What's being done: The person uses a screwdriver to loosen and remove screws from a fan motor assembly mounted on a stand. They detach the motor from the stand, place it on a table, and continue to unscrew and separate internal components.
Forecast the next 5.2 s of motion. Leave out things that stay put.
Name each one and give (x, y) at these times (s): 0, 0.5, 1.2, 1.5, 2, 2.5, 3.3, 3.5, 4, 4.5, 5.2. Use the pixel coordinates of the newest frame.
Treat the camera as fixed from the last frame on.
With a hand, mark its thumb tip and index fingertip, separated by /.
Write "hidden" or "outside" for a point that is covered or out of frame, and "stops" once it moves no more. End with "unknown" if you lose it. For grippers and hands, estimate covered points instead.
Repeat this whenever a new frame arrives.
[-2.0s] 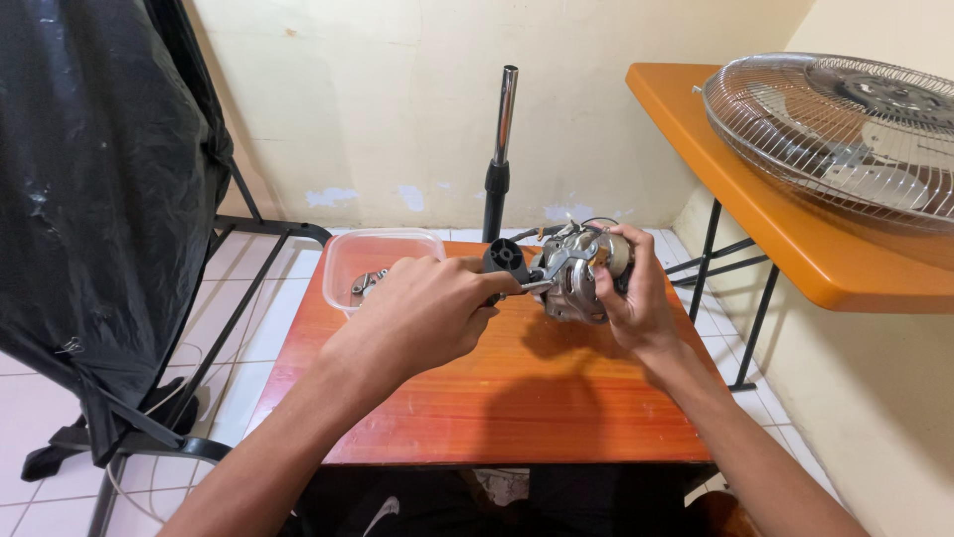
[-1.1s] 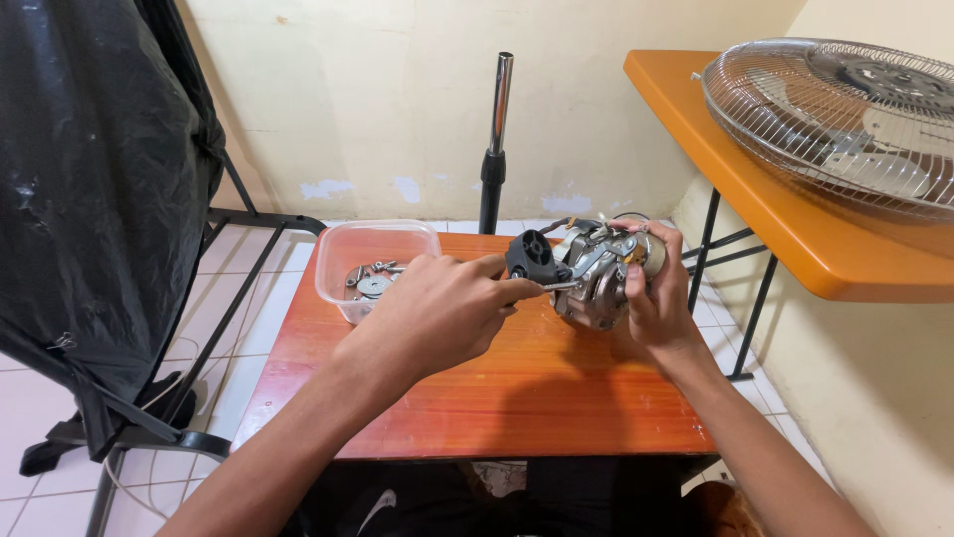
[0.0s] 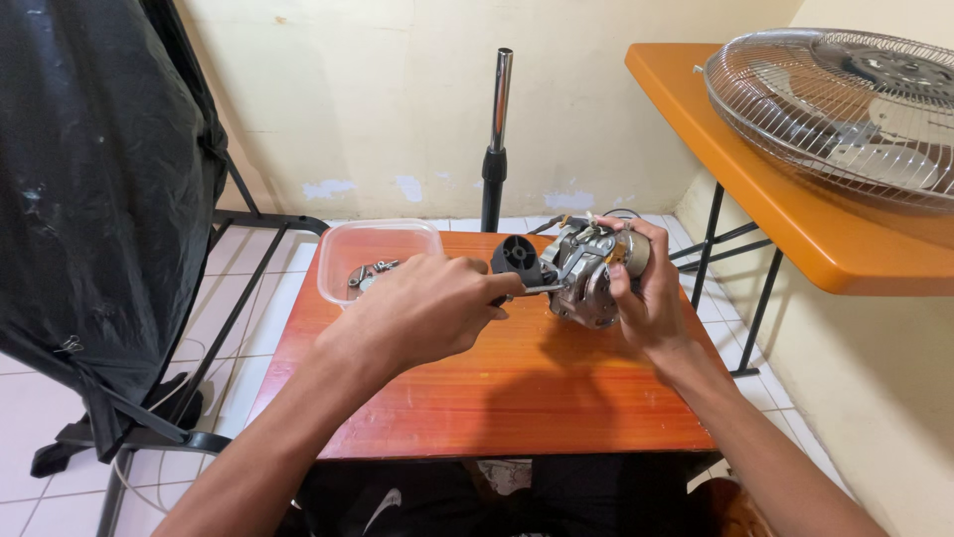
red and black screwdriver: (516, 291) (483, 280) (484, 267) (480, 267) (476, 268) (476, 269) (472, 263) (473, 251) (481, 229) (477, 236) (475, 240)
left hand: (499, 315)/(520, 284) (478, 296)/(496, 260) (493, 287)/(469, 255) (488, 286)/(459, 266) (485, 292)/(453, 269) (479, 293)/(434, 260) (455, 280)/(443, 245) (470, 251)/(452, 219) (449, 191)/(427, 164) (420, 189)/(414, 200) (419, 201)/(412, 196)
right hand: (611, 264)/(621, 229) (612, 257)/(624, 221) (607, 259)/(625, 224) (599, 259)/(619, 224) (596, 263)/(615, 229) (589, 263)/(608, 227) (594, 263)/(611, 226) (600, 260)/(621, 225) (607, 259)/(644, 215) (593, 263)/(604, 245) (599, 267)/(577, 253)

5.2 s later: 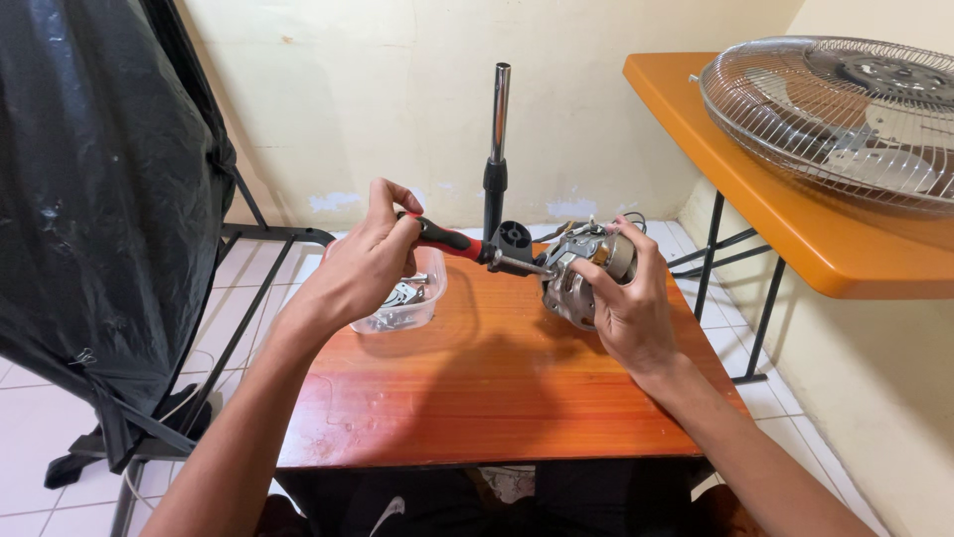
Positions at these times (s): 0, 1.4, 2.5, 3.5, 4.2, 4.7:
red and black screwdriver: (471, 249) (491, 226) (461, 243) (474, 225) stops
metal fan motor with black bracket: (580, 273) (588, 259) (578, 294) (586, 287) stops
left hand: (416, 213)/(409, 208) (448, 207)/(460, 218) (418, 187)/(426, 211) (422, 197)/(437, 186) (429, 194)/(439, 191) (438, 192)/(443, 190)
right hand: (596, 272)/(572, 260) (564, 305)/(587, 240) (573, 309)/(571, 272) (593, 260)/(638, 211) (592, 250)/(593, 228) (558, 293)/(570, 264)

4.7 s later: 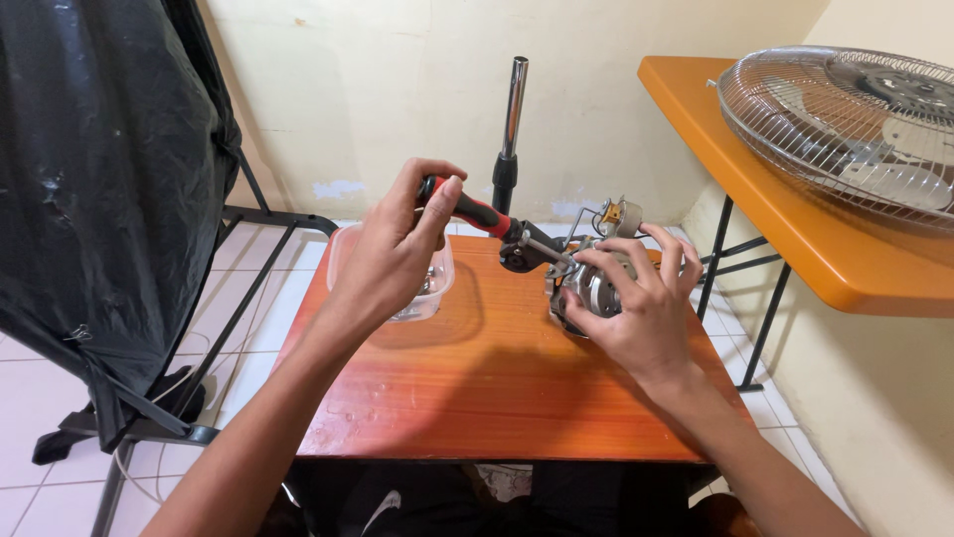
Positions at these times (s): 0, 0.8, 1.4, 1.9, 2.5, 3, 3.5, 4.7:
left hand: (455, 185)/(459, 183) (464, 201)/(469, 184) (457, 185)/(463, 189) (455, 188)/(444, 198) (457, 186)/(433, 217) (444, 182)/(418, 227) (463, 198)/(464, 198) (472, 173)/(471, 185)
right hand: (568, 294)/(581, 265) (568, 278)/(587, 259) (568, 279)/(581, 265) (569, 279)/(583, 261) (567, 280)/(582, 265) (567, 280)/(580, 264) (566, 281)/(582, 265) (601, 262)/(600, 261)

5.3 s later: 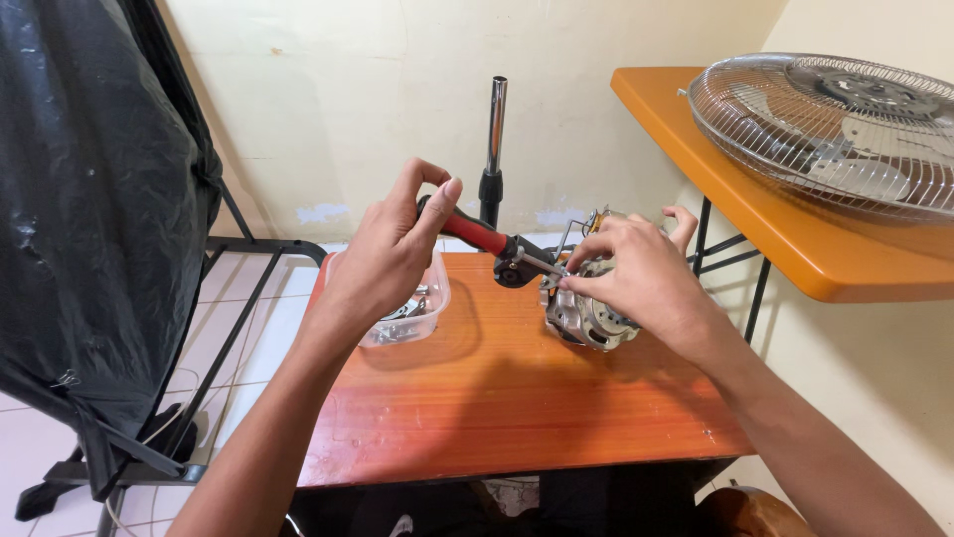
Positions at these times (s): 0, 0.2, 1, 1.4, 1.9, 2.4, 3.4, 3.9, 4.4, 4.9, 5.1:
left hand: (448, 192)/(441, 203) (452, 196)/(445, 189) (448, 197)/(451, 208) (454, 201)/(442, 202) (455, 204)/(442, 209) (474, 206)/(460, 198) (467, 226)/(448, 241) (440, 198)/(436, 221) (452, 191)/(438, 191) (452, 202)/(438, 200) (448, 202)/(442, 233)

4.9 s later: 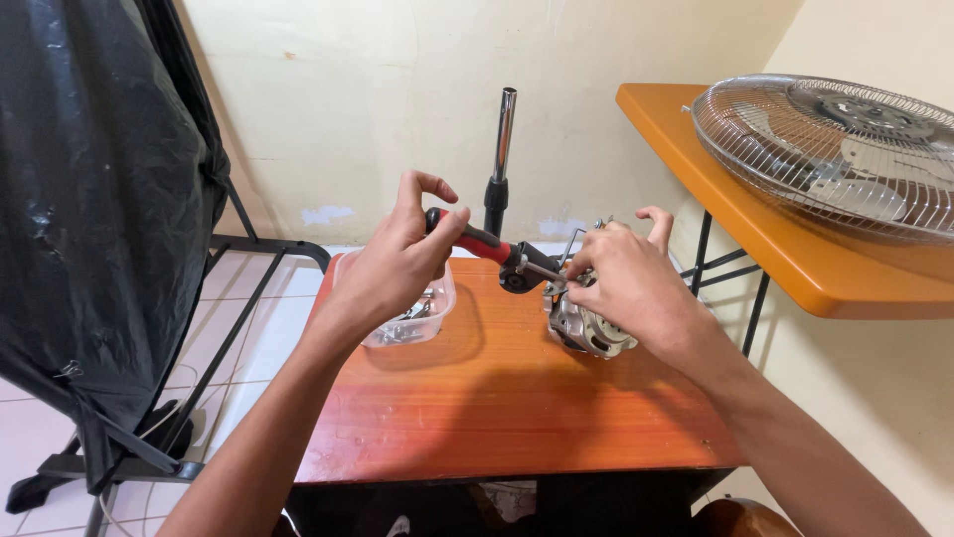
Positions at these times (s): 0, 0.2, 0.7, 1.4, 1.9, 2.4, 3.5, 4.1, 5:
red and black screwdriver: (493, 249) (492, 249) (493, 253) (495, 239) (493, 247) (498, 245) (493, 243) (496, 240) (486, 224)
left hand: (464, 205)/(450, 204) (460, 205)/(451, 235) (461, 212)/(445, 197) (460, 189)/(460, 213) (462, 200)/(442, 232) (446, 200)/(440, 211) (451, 201)/(455, 214) (462, 200)/(455, 225) (443, 180)/(452, 198)

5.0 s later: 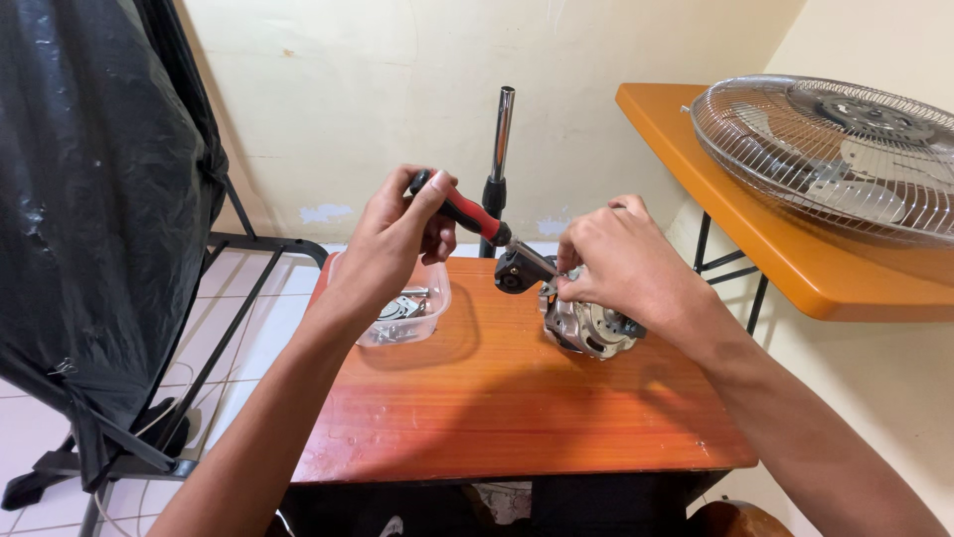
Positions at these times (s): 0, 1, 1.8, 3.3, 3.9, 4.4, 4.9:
red and black screwdriver: (483, 222) (447, 259) (366, 221) (446, 240) (451, 230) (453, 251) (472, 240)
metal fan motor with black bracket: (587, 307) (579, 301) (579, 301) (587, 293) (559, 300) (559, 309) (563, 312)
small screw: (560, 277) (534, 199) (429, 256) hidden hidden hidden hidden
left hand: (440, 178)/(449, 196) (447, 270)/(460, 252) (389, 240)/(379, 242) (464, 258)/(456, 257) (460, 250)/(446, 229) (452, 272)/(458, 248) (464, 241)/(453, 228)
right hand: (568, 287)/(571, 271) (533, 212)/(534, 183) (432, 262)/(421, 249) (505, 279)/(520, 248) (579, 251)/(576, 225) (592, 283)/(574, 246) (573, 309)/(570, 261)

